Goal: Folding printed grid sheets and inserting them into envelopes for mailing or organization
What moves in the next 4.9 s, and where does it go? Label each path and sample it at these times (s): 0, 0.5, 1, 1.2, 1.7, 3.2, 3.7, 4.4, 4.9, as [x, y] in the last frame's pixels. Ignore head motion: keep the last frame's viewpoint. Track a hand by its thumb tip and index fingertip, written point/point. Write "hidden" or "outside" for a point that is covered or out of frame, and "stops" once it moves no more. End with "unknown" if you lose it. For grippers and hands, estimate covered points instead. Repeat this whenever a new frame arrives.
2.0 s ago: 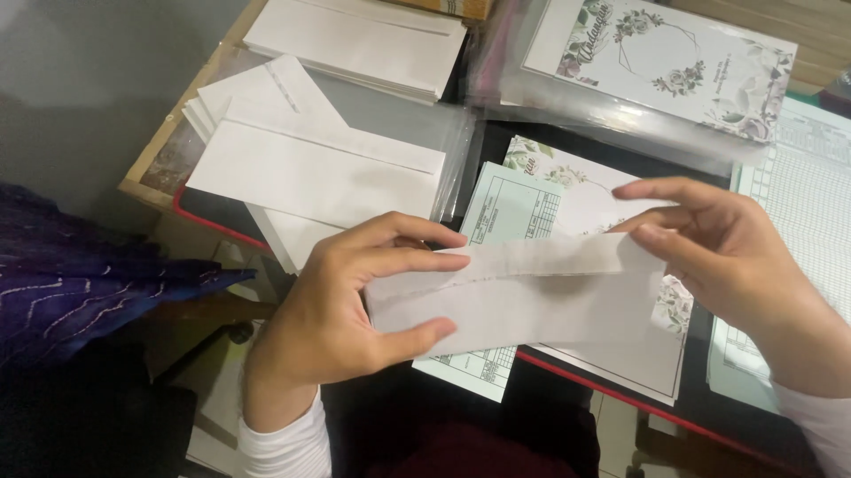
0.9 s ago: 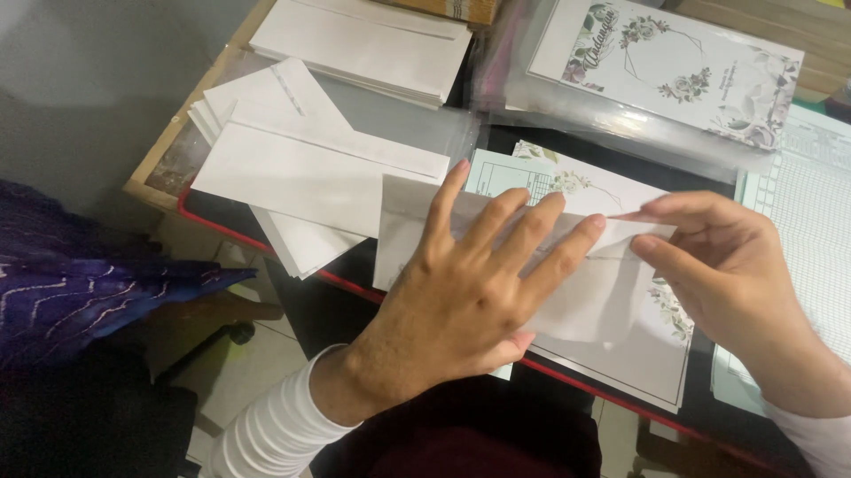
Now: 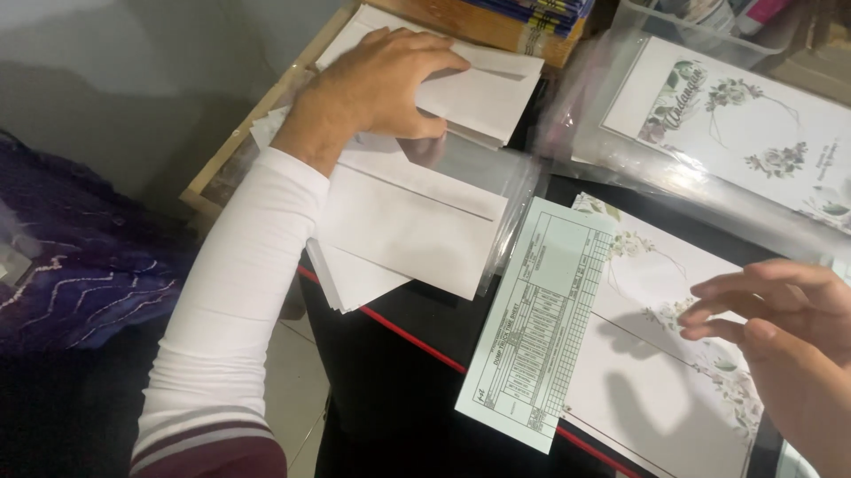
pale green grid sheet: [535, 323] [535, 323] [535, 323] [535, 322] [565, 300] [709, 332] [703, 329] [687, 291] [602, 278]
left hand: [442, 130]/[466, 64] [437, 119]/[465, 67] [527, 420]/[512, 319] [531, 431]/[458, 377] [502, 429]/[496, 378] [660, 425]/[641, 378] [603, 391]/[575, 379] [499, 362]/[483, 359] [392, 318]/[378, 319]
right hand: [755, 328]/[752, 274] [728, 332]/[723, 291] [664, 336]/[648, 322] [641, 348]/[639, 337] [669, 359]/[675, 320] [747, 374]/[686, 350] [791, 327]/[699, 291] [825, 373]/[794, 313] [750, 326]/[717, 293]

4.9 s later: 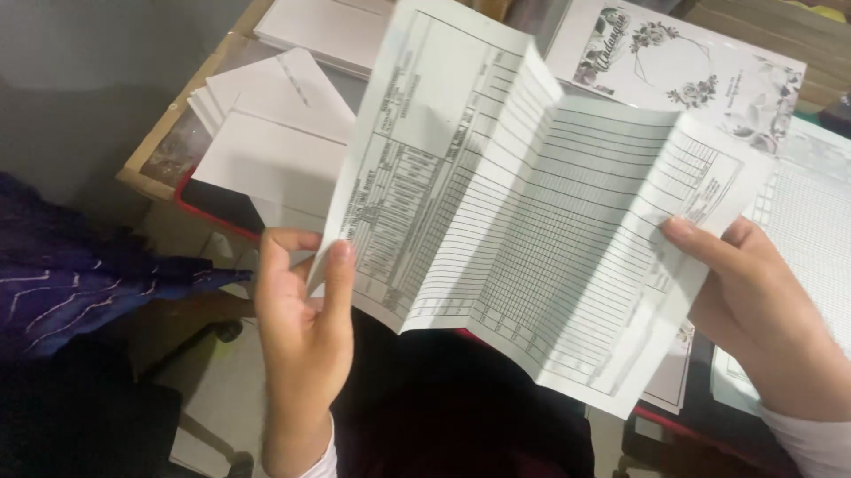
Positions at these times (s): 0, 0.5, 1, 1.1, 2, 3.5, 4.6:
pale green grid sheet: [545, 212] [559, 250] [561, 268] [577, 266] [580, 263] [559, 272] [564, 263]
left hand: [341, 246]/[328, 253] [375, 258]/[357, 247] [665, 391]/[674, 382] [680, 382]/[675, 379] [690, 394]/[678, 391] [662, 423]/[650, 424] [660, 410]/[655, 411]
right hand: [667, 227]/[641, 205] [695, 291]/[684, 286] [706, 284]/[694, 269] [714, 282]/[700, 269] [753, 219]/[757, 178] [621, 311]/[677, 290] [642, 224]/[691, 238]

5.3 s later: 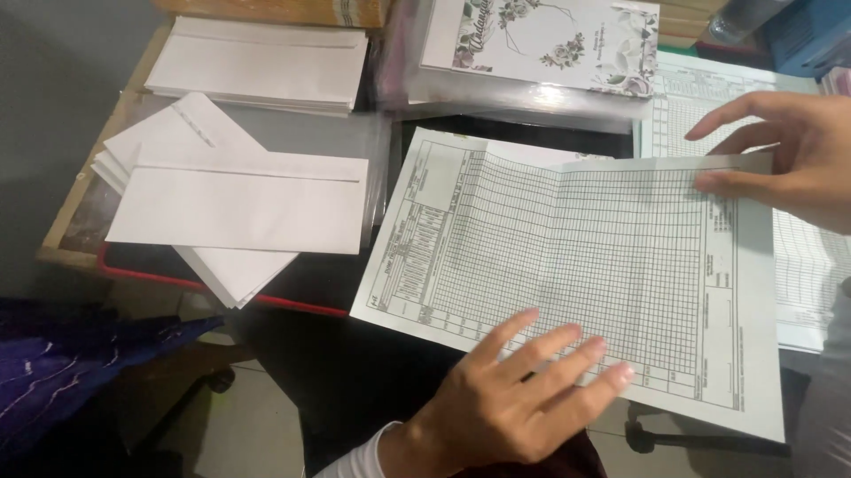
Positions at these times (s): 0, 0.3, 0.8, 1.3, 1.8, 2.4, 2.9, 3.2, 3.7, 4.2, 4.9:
pale green grid sheet: [565, 272] [637, 272] [613, 265] [618, 268] [622, 274] [624, 270] [623, 275] [621, 276] [591, 293] [545, 299] [575, 317]
left hand: [621, 389]/[623, 370] [585, 386]/[575, 316] [509, 354]/[522, 322] [522, 350]/[522, 332] [520, 357]/[526, 339] [522, 366]/[518, 360] [533, 375]/[527, 324] [534, 365]/[526, 320] [503, 360]/[500, 346] [433, 349]/[430, 337] [420, 432]/[435, 376]
right hand: [693, 185]/[691, 143] [790, 184]/[792, 152] [580, 336]/[532, 273] [561, 305]/[536, 232] [547, 281]/[525, 207] [546, 280]/[530, 208] [542, 292]/[526, 199] [541, 291]/[528, 201] [629, 442]/[578, 290] [805, 396]/[693, 344] [767, 377]/[746, 347]

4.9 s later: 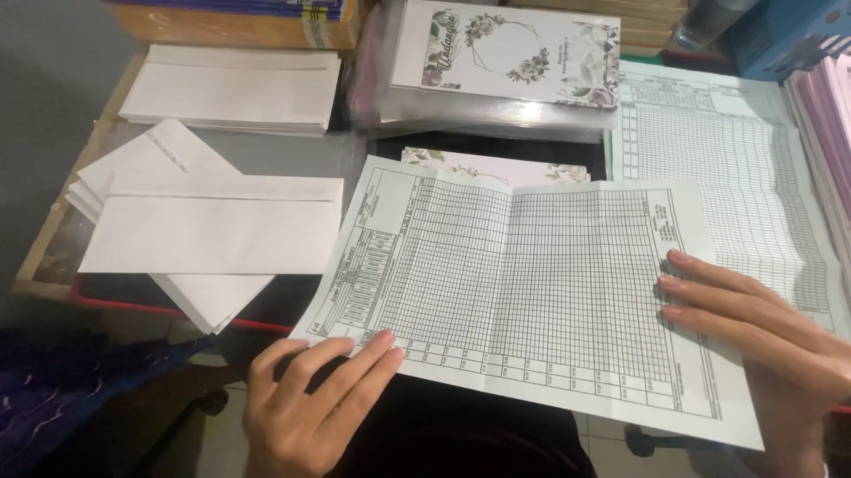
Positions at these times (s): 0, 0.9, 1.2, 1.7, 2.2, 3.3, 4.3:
pale green grid sheet: [521, 289] [668, 188] [747, 179] [745, 194] [742, 175] [719, 179] [651, 186]
left hand: [381, 403]/[395, 353] [496, 244]/[515, 170] [515, 317]/[511, 242] [493, 330]/[468, 265] [497, 335]/[469, 265] [510, 333]/[467, 262] [306, 298]/[248, 252]
right hand: [682, 331]/[666, 306] [762, 398]/[811, 321] [784, 287]/[813, 288] [772, 283]/[785, 286] [718, 311]/[696, 269] [669, 262]/[692, 206] [616, 261]/[611, 230]

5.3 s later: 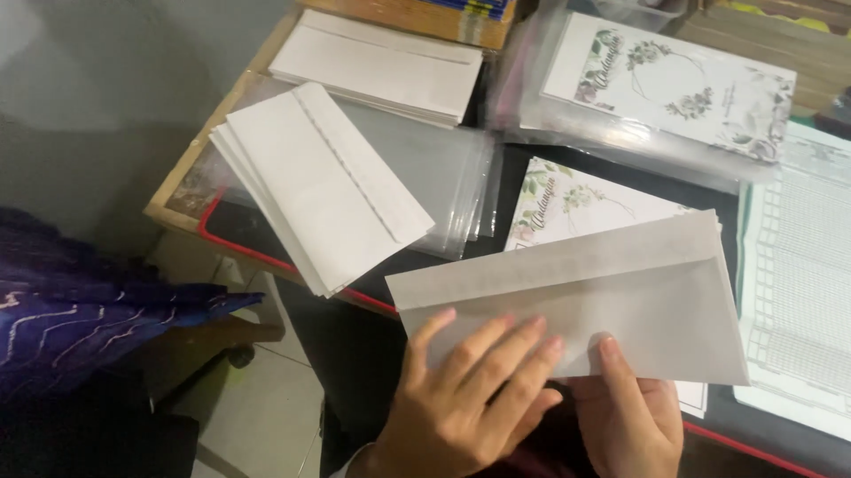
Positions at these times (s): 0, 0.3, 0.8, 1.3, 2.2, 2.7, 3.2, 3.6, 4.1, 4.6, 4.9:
white envelope: [572, 312] [600, 340] [644, 342] [625, 329] [724, 320] [687, 320] [430, 33] [378, 67] [397, 67] stops
pale green grid sheet: hidden hidden hidden [600, 297] [518, 259] [518, 259] [518, 259] [518, 259] [518, 259] [533, 249] [534, 255]
left hand: [561, 391]/[557, 340] [584, 356]/[562, 304] [590, 363]/[592, 320] [599, 352]/[571, 326] [689, 440]/[642, 280] [631, 438]/[643, 296] [388, 129]/outside [338, 105]/[394, 50] [418, 117]/[440, 44] [516, 311]/[487, 234] [522, 317]/[491, 240]
right hand: [571, 343]/[577, 330] [627, 365]/[609, 346] [672, 366]/[652, 378] [647, 383]/[660, 379] [723, 357]/[750, 317] [764, 386]/[724, 281] [702, 357]/[714, 315] [687, 341]/[697, 306] [678, 344]/[675, 319] [660, 335]/[653, 314] [655, 338]/[651, 322]

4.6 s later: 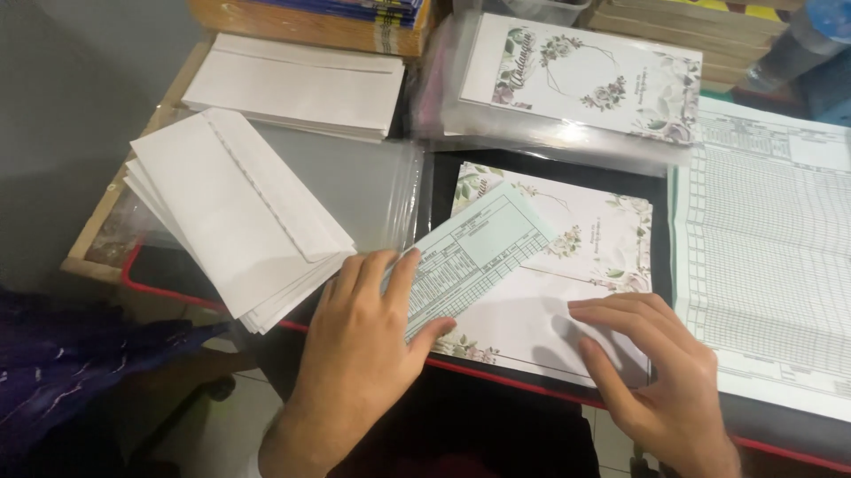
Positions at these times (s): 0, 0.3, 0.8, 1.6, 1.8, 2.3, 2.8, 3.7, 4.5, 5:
pale green grid sheet: [459, 262] [459, 268] [466, 271] [496, 306] [549, 325] [578, 329] [576, 320] [551, 289] [521, 287] [523, 291]
left hand: [450, 326]/[410, 252] [455, 331]/[414, 258] [472, 321]/[455, 268] [488, 267]/[487, 245] [509, 285]/[500, 260] [515, 297]/[504, 285] [400, 276]/[388, 270] [353, 249]/[324, 214] [602, 384]/[590, 389] [607, 406]/[591, 415]
right hand: [582, 339]/[575, 318] [580, 340]/[575, 325] [579, 346]/[574, 335] [602, 342]/[600, 329] [649, 373]/[645, 289] [623, 357]/[597, 328] [717, 376]/[696, 359] [695, 326]/[693, 291] [631, 367]/[615, 321] [603, 360]/[605, 282]

